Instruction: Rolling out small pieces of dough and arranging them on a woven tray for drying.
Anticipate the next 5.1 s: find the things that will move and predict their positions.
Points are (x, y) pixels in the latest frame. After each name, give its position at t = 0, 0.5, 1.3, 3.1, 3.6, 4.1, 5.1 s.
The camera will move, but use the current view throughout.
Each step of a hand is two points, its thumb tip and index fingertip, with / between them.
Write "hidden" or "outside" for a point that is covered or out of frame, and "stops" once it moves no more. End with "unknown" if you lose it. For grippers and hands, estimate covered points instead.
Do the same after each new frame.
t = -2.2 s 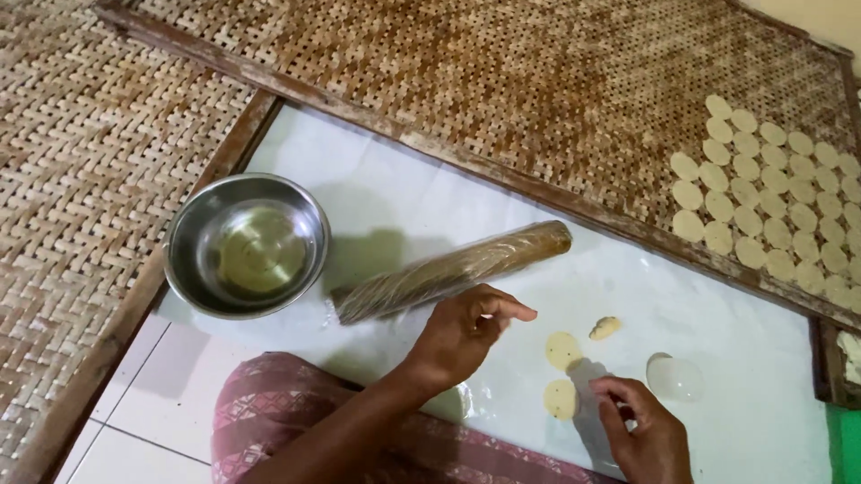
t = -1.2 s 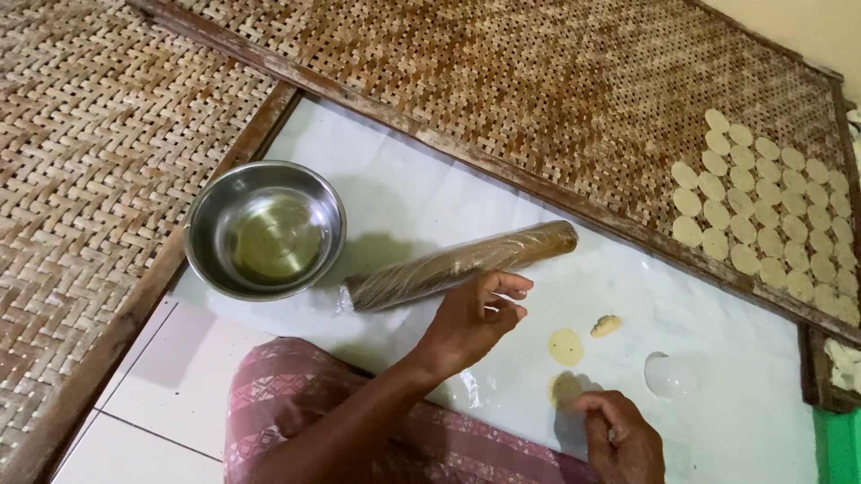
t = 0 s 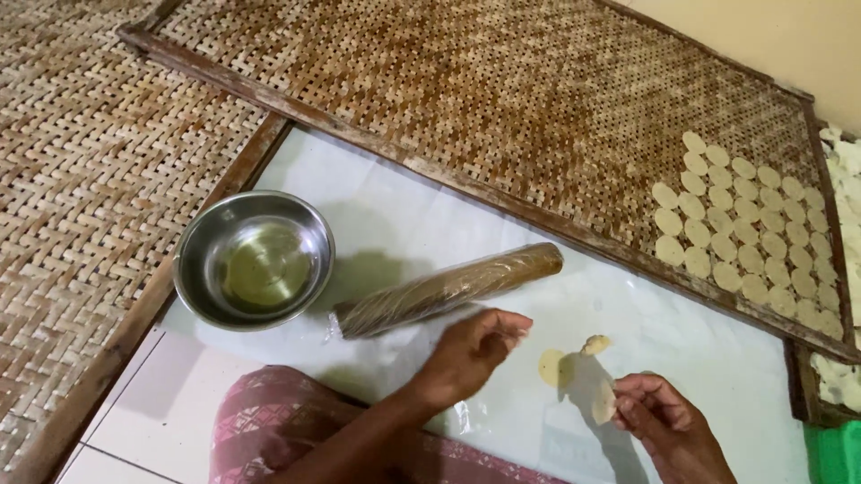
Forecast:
round dough disc: (603, 399) (569, 390) (554, 384) (668, 185) (668, 188) (674, 179) (674, 179)
left hand: (508, 352)/(525, 328) (511, 326)/(550, 336) (516, 324)/(554, 332) unknown
right hand: (625, 406)/(613, 393) (608, 398)/(596, 382) (601, 375)/(571, 348) (691, 205)/(682, 193) (687, 212)/(678, 196) (699, 236)/(694, 190) (555, 397)/(546, 369)

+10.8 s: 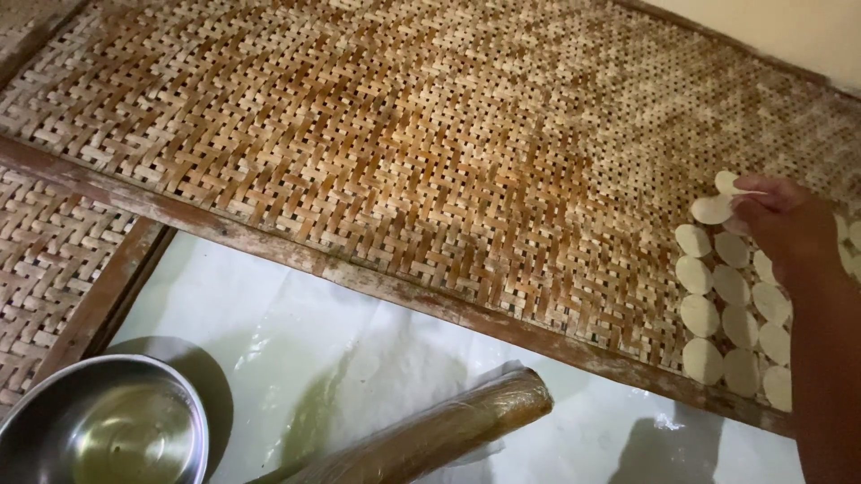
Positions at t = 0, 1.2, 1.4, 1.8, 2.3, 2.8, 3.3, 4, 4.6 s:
plastic-wrapped wooden rolling pin: (410, 446) (410, 446) (410, 446) (410, 446) (410, 446) (388, 444) (430, 424) outside outside
round dough disc: (712, 208) (702, 223) stops
right hand: (742, 209)/(743, 189) (722, 245)/(722, 223) (750, 248)/(732, 214) outside/(612, 482) outside outside outside outside outside

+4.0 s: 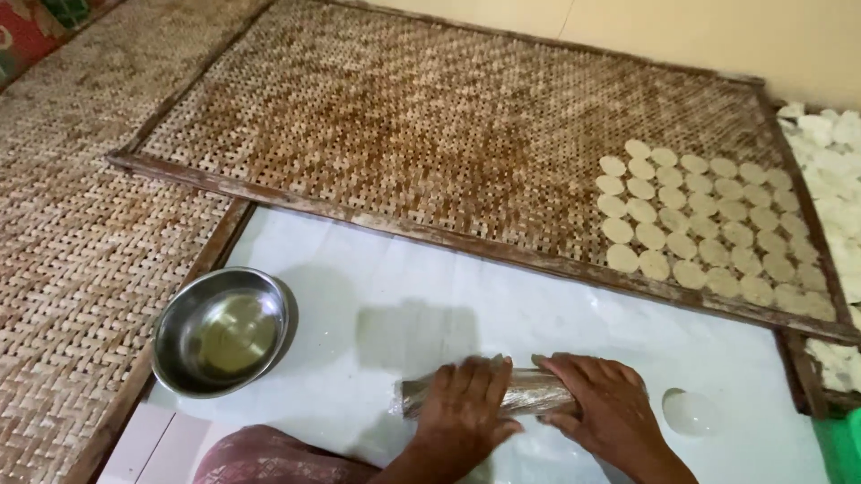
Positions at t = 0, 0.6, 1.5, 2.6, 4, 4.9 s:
plastic-wrapped wooden rolling pin: (518, 393) (521, 389) (523, 381) (606, 331) (545, 343) (505, 366)
left hand: (523, 427)/(502, 357) (517, 398)/(495, 341) (547, 375)/(546, 317) (520, 344)/(521, 335) (602, 391)/(578, 382) (535, 349)/(531, 312)
right hand: (543, 421)/(542, 358) (548, 395)/(561, 348) (548, 437)/(578, 386) (629, 411)/(653, 369) (581, 428)/(608, 369) (546, 421)/(550, 372)

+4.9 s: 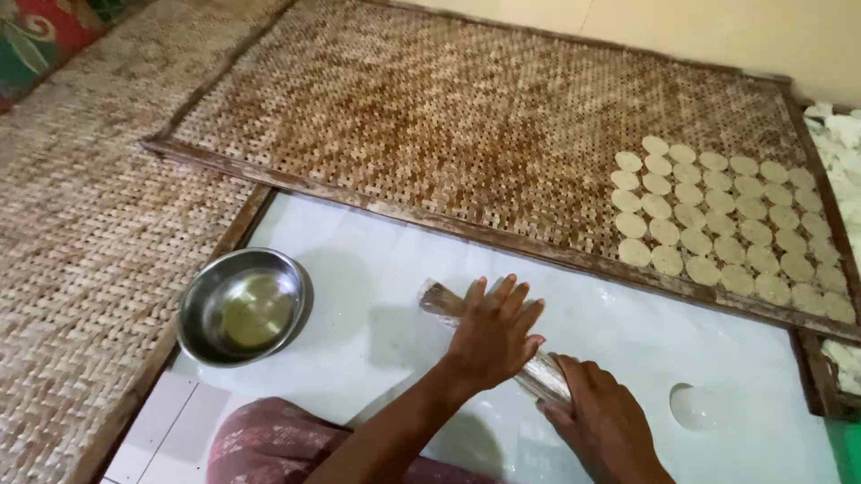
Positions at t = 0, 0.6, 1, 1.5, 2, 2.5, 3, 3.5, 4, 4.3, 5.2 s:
plastic-wrapped wooden rolling pin: (511, 355) (513, 326) (506, 368) (519, 377) (512, 325) (508, 397) (416, 311) (414, 306) (415, 313) stops
translucent plastic cup cutter: (697, 407) (697, 407) (697, 407) (697, 407) (697, 407) (697, 407) (674, 399) (534, 360) (526, 355) (526, 358) (653, 365)
left hand: (540, 338)/(537, 300) (546, 314)/(553, 264) (520, 393)/(513, 339) (512, 383)/(513, 338) (494, 299)/(488, 255) (475, 412)/(473, 364) (392, 332)/(384, 293) (403, 334)/(395, 298) (425, 347)/(403, 284) (439, 321)/(420, 271) (448, 330)/(452, 306)
right hand: (549, 410)/(555, 361) (570, 336)/(567, 315) (535, 418)/(559, 365) (556, 439)/(573, 392) (554, 310)/(550, 284) (558, 439)/(571, 384) (674, 410)/(667, 362) (540, 386)/(529, 339) (529, 382)/(532, 329) (537, 390)/(526, 337) (652, 380)/(660, 333)

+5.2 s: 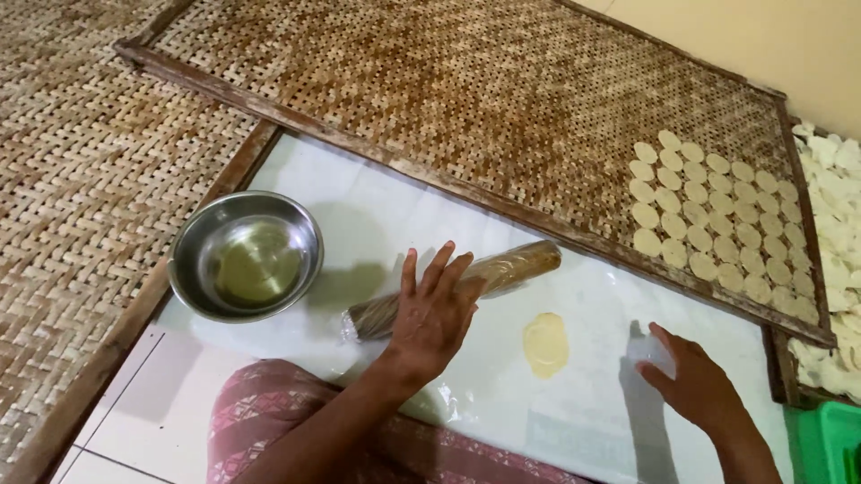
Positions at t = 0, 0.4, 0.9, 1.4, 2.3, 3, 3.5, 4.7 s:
small piece of dough: (545, 346) (539, 342) (541, 368) (553, 366) (514, 390) (523, 393) stops
round dough disc: hidden hidden (543, 340) (543, 340) (543, 340) (543, 340) (543, 339) (630, 275)
left hand: (474, 306)/(480, 281) (470, 312)/(484, 295) (472, 315)/(486, 296) (477, 320)/(489, 303) (478, 325)/(490, 305) (473, 324)/(490, 304) (480, 323)/(491, 302) (480, 311)/(487, 292)
right hand: (643, 369)/(653, 328) (557, 317)/(551, 301) (562, 393)/(562, 383) (589, 382)/(584, 371) (532, 399)/(527, 396) (529, 418)/(545, 401) (554, 367)/(555, 353) (678, 257)/(650, 248)

